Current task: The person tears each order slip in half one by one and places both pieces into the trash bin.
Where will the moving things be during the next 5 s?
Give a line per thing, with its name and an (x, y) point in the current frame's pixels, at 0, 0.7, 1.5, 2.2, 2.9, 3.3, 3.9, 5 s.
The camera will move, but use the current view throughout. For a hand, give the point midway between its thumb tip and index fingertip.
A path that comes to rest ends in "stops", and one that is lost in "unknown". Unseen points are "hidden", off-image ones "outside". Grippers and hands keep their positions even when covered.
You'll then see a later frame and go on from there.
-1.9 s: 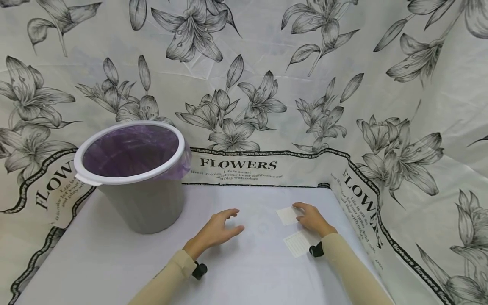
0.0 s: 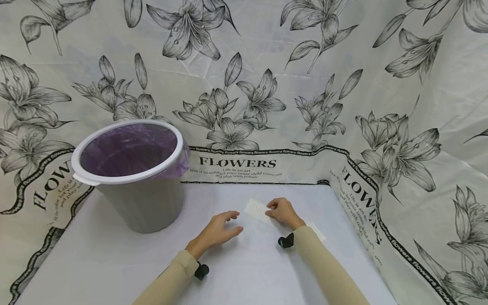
white paper order slip: (259, 211) (253, 224) (239, 227) (235, 230) stops
left hand: (249, 219) (246, 213) (243, 215) (240, 218) (239, 221) (236, 222) (231, 222) (228, 222)
right hand: (274, 210) (259, 214) (247, 216) (244, 219) (243, 222) (247, 222) stops

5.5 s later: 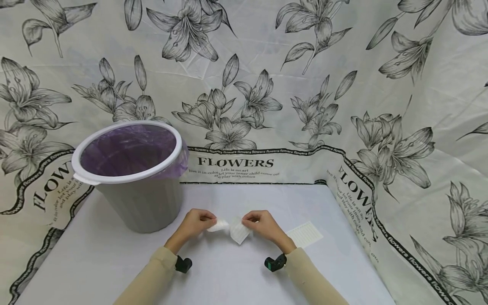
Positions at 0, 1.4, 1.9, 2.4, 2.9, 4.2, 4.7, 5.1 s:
white paper order slip: (232, 230) (242, 228) (246, 227) (245, 223) (242, 217) (216, 188) (201, 170) (186, 156)
half of a white order slip: hidden (213, 228) (208, 226) (206, 224) (203, 217) (186, 190) (162, 174) (144, 165)
left hand: (224, 220) (217, 217) (212, 216) (212, 214) (209, 208) (193, 182) (166, 166) (145, 156)
right hand: (250, 221) (256, 219) (258, 218) (257, 214) (253, 207) (227, 178) (215, 160) (200, 146)

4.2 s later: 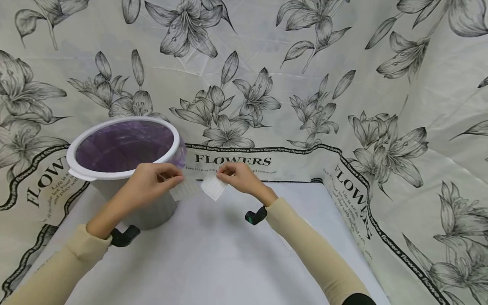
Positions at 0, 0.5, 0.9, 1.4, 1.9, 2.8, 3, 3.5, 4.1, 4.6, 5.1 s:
white paper order slip: (213, 186) (199, 168) (184, 153) (168, 142) (157, 141) (155, 146) (152, 156) hidden hidden hidden hidden
half of a white order slip: (184, 187) (160, 171) (142, 162) (123, 148) (111, 147) (112, 150) (114, 146) (111, 143) (117, 145) (117, 142) (127, 162)
left hand: (191, 179) (164, 163) (143, 153) (124, 138) (114, 137) (115, 136) (116, 133) (112, 128) (119, 132) (123, 128) (133, 133)
right hand: (225, 176) (213, 157) (199, 143) (182, 132) (173, 130) (167, 135) (165, 136) (175, 138) (188, 140) (194, 146) (203, 156)

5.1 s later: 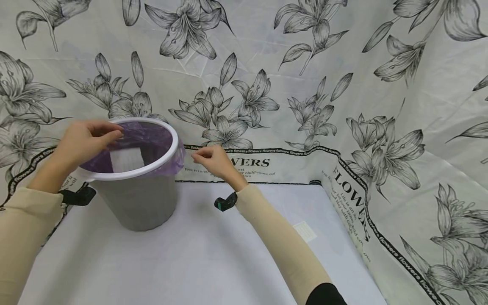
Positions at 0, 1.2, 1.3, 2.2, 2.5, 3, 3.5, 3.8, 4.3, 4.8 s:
white paper order slip: (304, 232) hidden hidden (291, 237) (290, 237) (286, 234) (283, 233) (279, 240) (276, 238) (268, 235)
left hand: (132, 132) (219, 172) (225, 181) (247, 232) (250, 235) stops
right hand: (201, 156) (263, 207) (270, 211) (300, 226) (300, 227) (298, 227) (295, 228) (291, 225) (288, 231) (278, 229)

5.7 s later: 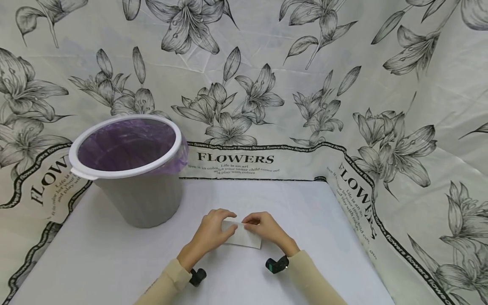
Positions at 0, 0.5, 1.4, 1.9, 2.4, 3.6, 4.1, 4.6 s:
white paper order slip: (242, 235) (232, 235) (229, 239) (229, 240) (227, 240) stops
left hand: (244, 221) (236, 220) (235, 226) (236, 227) (236, 227) (228, 227) stops
right hand: (251, 224) (240, 223) (238, 226) (237, 227) (237, 228) (239, 229) (241, 226) (243, 226)

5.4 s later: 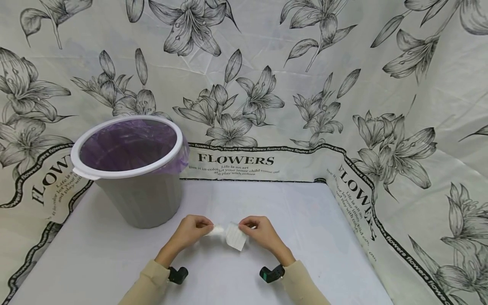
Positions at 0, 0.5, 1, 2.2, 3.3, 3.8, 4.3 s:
white paper order slip: (229, 235) (228, 234) (235, 234) (237, 231) (239, 226) (234, 220) (227, 213)
half of a white order slip: hidden hidden hidden (207, 230) (202, 223) (202, 215) (198, 202)
left hand: (221, 227) (219, 225) (216, 225) (211, 221) (205, 212) (205, 203) (202, 190)
right hand: (246, 226) (247, 226) (249, 225) (253, 223) (254, 217) (249, 212) (242, 205)

